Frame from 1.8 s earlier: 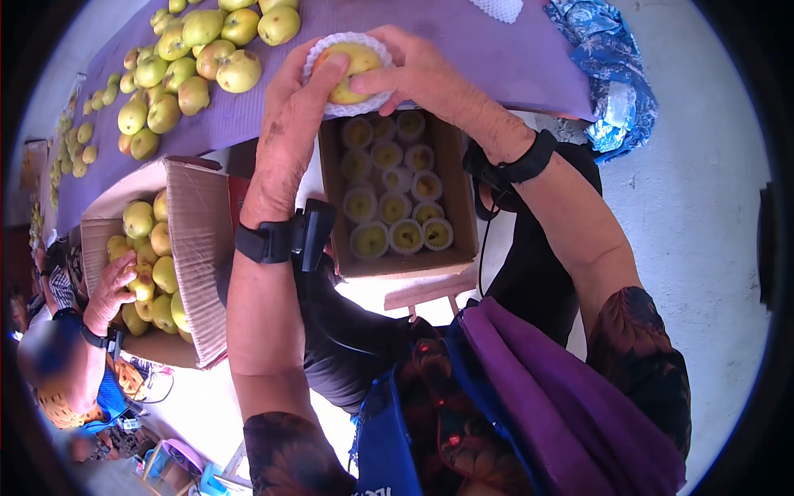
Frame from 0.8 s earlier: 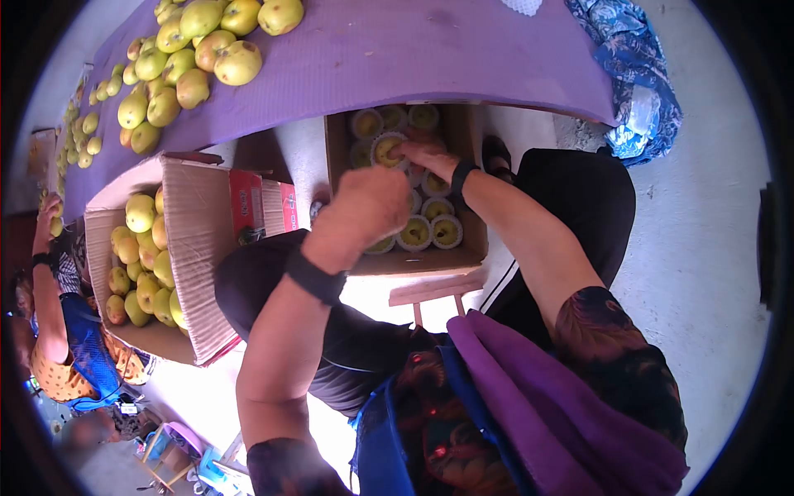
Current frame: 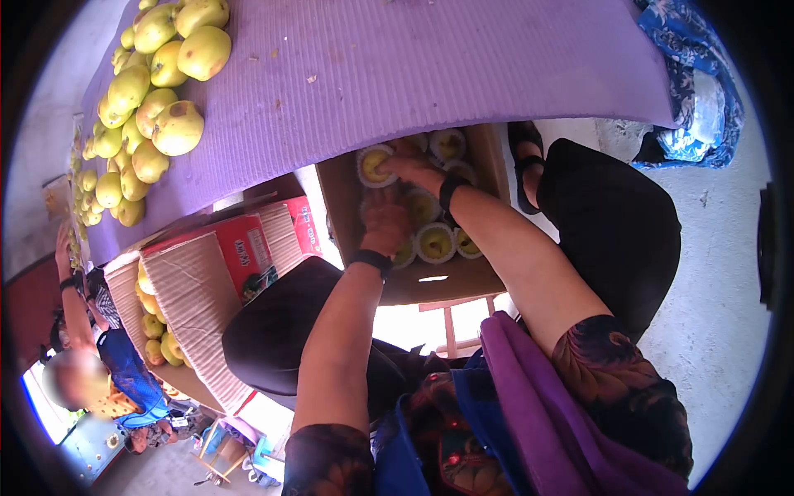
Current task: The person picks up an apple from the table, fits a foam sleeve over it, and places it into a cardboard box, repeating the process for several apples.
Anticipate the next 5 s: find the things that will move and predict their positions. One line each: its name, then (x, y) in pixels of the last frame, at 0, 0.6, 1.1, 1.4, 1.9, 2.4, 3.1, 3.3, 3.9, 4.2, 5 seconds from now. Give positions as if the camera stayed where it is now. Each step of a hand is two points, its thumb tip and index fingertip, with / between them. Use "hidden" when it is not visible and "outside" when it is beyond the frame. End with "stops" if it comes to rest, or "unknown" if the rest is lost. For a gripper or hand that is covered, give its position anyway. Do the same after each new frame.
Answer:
yellow apple in white foam sleeve: (377, 165) (372, 177) (373, 175) (374, 175) hidden hidden (369, 184) stops
yellow-green apple with brown spots: (177, 126) (177, 126) (177, 126) (177, 126) (177, 126) (177, 126) (180, 130) (191, 124) (187, 138) (205, 129) (226, 121)
left hand: (416, 218)/(401, 192) (416, 228)/(407, 205) (408, 228)/(404, 203) (406, 225)/(403, 218) (413, 263)/(378, 260) (111, 240)/(179, 228) (85, 277)/(92, 242) (85, 270)/(91, 246) (112, 191)/(148, 142) (113, 183)/(171, 124) (120, 185)/(178, 112)
right hand: (376, 171)/(386, 149) (373, 182)/(378, 158) (372, 182)/(381, 154) (385, 173)/(388, 155) (369, 238)/(367, 215) (298, 290)/(289, 258) (168, 157)/(140, 128) (187, 143)/(155, 123) (162, 217)/(143, 138) (237, 110)/(235, 23) outside

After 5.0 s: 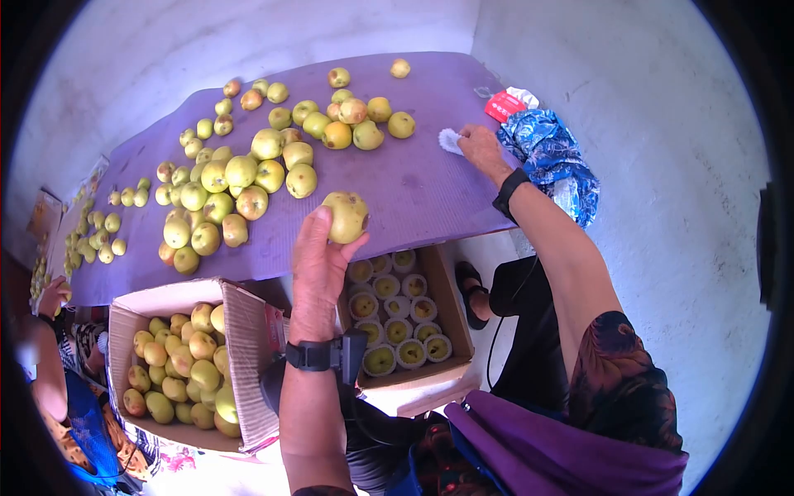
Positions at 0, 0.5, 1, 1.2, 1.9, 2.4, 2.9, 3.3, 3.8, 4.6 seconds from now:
yellow-green apple with brown spots: (344, 217) (353, 204) (364, 207) (372, 210) (376, 220) (370, 234) (356, 237) (368, 221) (374, 234) (369, 236)
white foam net sleeve: (453, 141) (416, 156) (357, 183) (364, 184) (387, 207) (371, 222) (358, 230) (369, 221) (373, 234) (374, 235)
left hand: (318, 209)/(337, 200) (343, 215)/(345, 196) (365, 223)/(348, 200) (373, 228)/(354, 196) (370, 226)/(365, 212) (367, 223)/(360, 233) (352, 223)/(342, 240) (340, 227)/(336, 226) (337, 229)/(342, 231) (358, 224)/(361, 214)
right hand: (460, 139)/(460, 137) (370, 194)/(369, 189) (381, 192)/(368, 184) (388, 191)/(373, 185) (411, 192)/(394, 182) (395, 208)/(379, 200) (368, 252)/(364, 212) (376, 231)/(377, 193) (385, 236)/(376, 200) (389, 224)/(379, 206)

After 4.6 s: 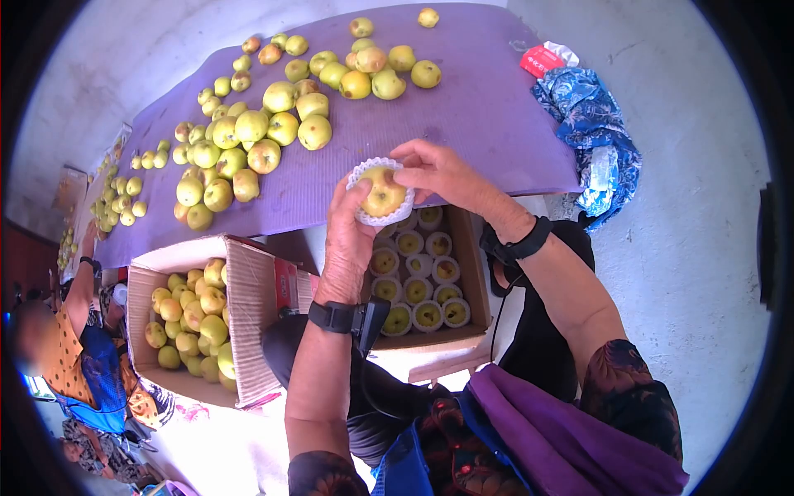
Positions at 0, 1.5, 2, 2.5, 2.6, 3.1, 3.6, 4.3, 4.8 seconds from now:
yellow-green apple with brown spots: (381, 191) (392, 202) (393, 197) (397, 200) (393, 199) (382, 241) (413, 262) (418, 262) (416, 283)
white foam net sleeve: (381, 191) (390, 202) (393, 197) (397, 200) (393, 200) (381, 243) (413, 262) (418, 262) (416, 283)
left hand: (362, 179)/(370, 168) (352, 185)/(358, 186) (390, 188)/(381, 172) (397, 193)/(385, 170) (397, 191)/(381, 166) (301, 166)/(303, 153) (261, 168)/(270, 155) (275, 167)/(285, 157) (287, 166)/(303, 160)
right hand: (396, 180)/(390, 159) (398, 209)/(389, 174) (400, 206)/(386, 172) (401, 204)/(386, 175) (400, 203)/(384, 170) (400, 238)/(376, 208) (416, 267)/(413, 248) (421, 263)/(422, 246) (418, 284)/(416, 263)

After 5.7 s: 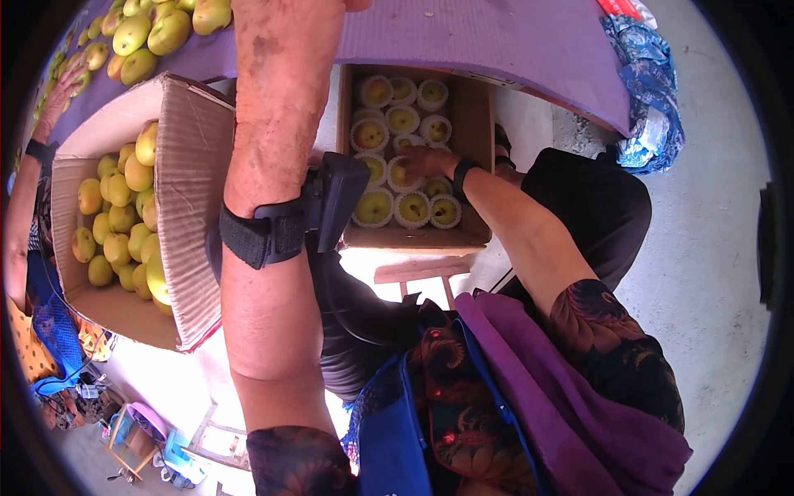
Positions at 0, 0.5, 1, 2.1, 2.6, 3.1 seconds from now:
right hand: (405, 183)/(398, 156) (403, 191)/(396, 160) (405, 187)/(399, 152) (427, 25)/(418, 15) outside outside

